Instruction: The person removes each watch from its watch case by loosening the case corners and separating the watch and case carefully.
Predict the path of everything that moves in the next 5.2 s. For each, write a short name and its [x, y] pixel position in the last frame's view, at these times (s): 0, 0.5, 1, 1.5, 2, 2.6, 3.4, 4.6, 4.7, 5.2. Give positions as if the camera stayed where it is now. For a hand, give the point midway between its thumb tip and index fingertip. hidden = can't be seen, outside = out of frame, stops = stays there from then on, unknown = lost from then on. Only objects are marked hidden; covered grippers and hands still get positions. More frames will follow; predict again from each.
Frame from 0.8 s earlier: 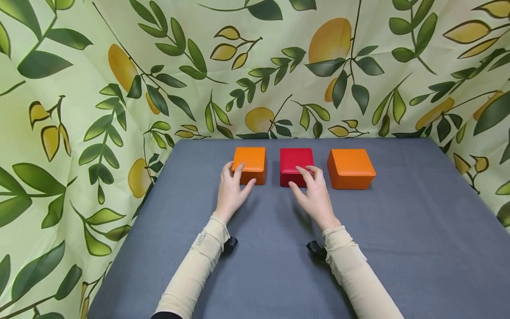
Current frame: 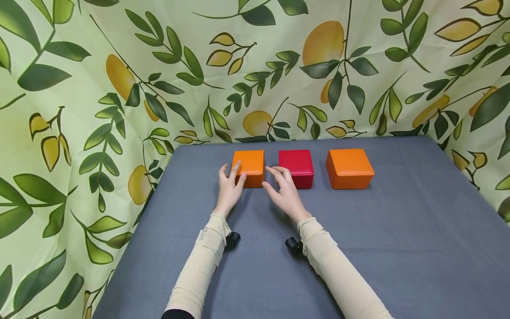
right hand: [267, 176] [254, 173] [254, 172] [253, 172] [253, 173] [252, 174] [253, 175] [250, 168] stops

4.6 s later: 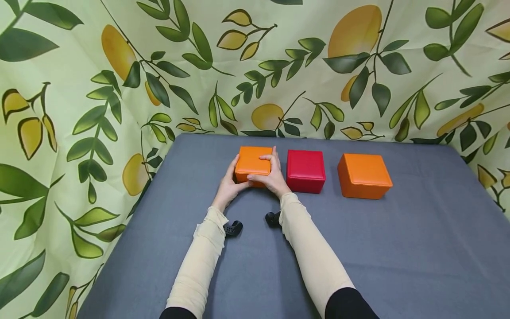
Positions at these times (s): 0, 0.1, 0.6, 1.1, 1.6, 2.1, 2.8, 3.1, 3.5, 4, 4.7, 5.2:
orange hinged watch box: [254, 166] [254, 166] [254, 166] [254, 165] [254, 164] [254, 163] [254, 164] [254, 163] [255, 163] [255, 163] [254, 159] [255, 155]
right hand: [257, 167] [257, 167] [257, 166] [260, 154] [266, 146] [266, 150] [266, 153] [266, 155] [271, 154] [273, 152] [274, 148] [265, 153]

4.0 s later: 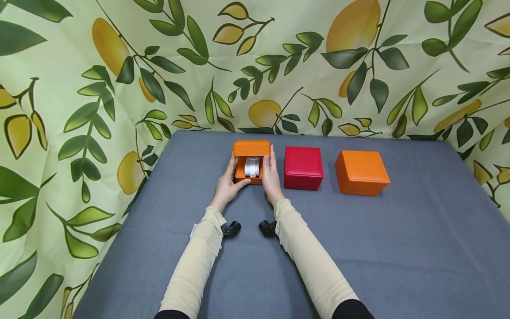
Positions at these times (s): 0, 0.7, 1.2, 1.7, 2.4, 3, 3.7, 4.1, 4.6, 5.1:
orange hinged watch box: [252, 160] [251, 157] [251, 153] [253, 152] stops
right hand: [271, 149] [271, 146] [262, 151] [263, 157] [260, 163] stops

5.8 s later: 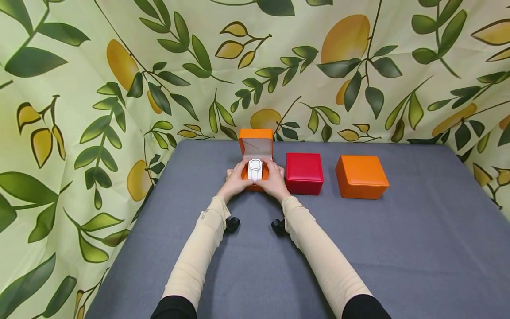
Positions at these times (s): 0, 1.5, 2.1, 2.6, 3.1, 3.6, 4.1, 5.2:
white wristwatch: [255, 167] [258, 165] [258, 167] [259, 171] [260, 173] [260, 174] [263, 177] [267, 181]
white watch cushion: [254, 171] [256, 168] [256, 170] [258, 174] [258, 176] [259, 177] [262, 179] [263, 182]
left hand: [255, 171] [255, 164] [254, 167] [257, 170] [256, 174] [257, 177] [260, 180] [263, 184]
right hand: [260, 171] [264, 165] [265, 168] [266, 173] [266, 175] [265, 174] [264, 176] [269, 182]

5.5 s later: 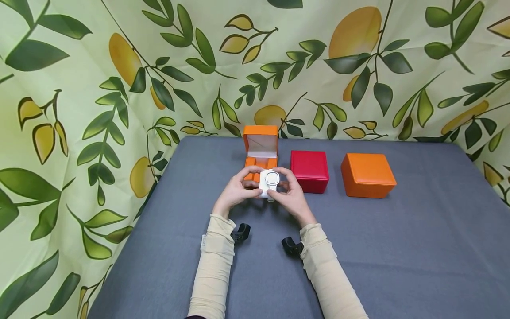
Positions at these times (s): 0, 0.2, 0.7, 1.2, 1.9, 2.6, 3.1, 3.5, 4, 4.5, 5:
white wristwatch: [272, 181] [273, 181] [273, 180] [272, 181] [274, 181] [277, 181] [282, 183] [283, 186] [280, 190] [280, 195] [279, 199]
right hand: [273, 181] [273, 181] [273, 180] [274, 181] [275, 180] [278, 177] [284, 175] [284, 177] [283, 180] [282, 186] [281, 191]

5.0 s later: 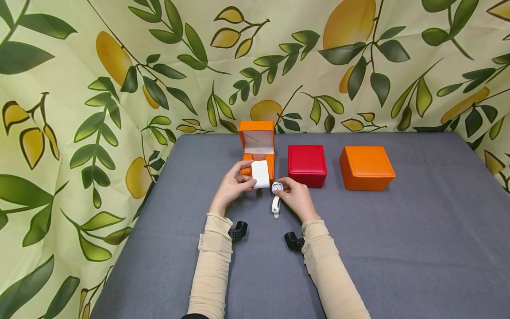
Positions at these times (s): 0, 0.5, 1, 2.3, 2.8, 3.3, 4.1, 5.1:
white watch cushion: [260, 174] [260, 173] [260, 174] [260, 166] stops
left hand: [257, 173] [257, 172] [257, 172] [256, 161] [252, 161] [254, 162] [253, 164] [257, 160]
right hand: [278, 188] [279, 186] [281, 187] [267, 163] [262, 162] [264, 161] [265, 164] [266, 165]

